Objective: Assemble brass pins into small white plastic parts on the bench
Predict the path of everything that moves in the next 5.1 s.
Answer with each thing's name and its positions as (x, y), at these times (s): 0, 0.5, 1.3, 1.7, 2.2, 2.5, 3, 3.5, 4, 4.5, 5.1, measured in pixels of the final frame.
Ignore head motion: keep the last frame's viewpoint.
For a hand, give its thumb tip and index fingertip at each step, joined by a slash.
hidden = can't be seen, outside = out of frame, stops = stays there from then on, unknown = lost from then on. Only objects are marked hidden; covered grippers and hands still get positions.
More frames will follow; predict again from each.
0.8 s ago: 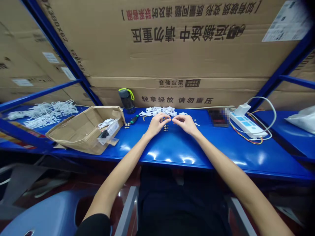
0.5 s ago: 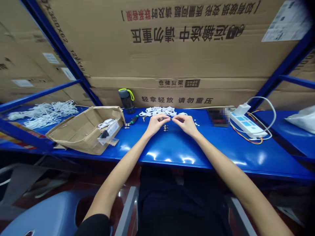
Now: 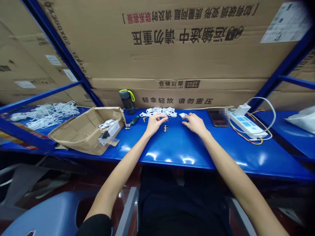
tiny white plastic part: hidden hidden (179, 119) (178, 119) (177, 119) (178, 118) (175, 118) (173, 120) stops
right hand: (183, 122)/(183, 120) (184, 123)/(184, 121) (180, 120)/(179, 120) (178, 120)/(177, 121) (177, 120)/(177, 120) (178, 118)/(178, 119) (175, 117)/(176, 118) (173, 120)/(175, 120) (172, 121)/(172, 119) (172, 120)/(174, 119) (171, 121)/(172, 121)

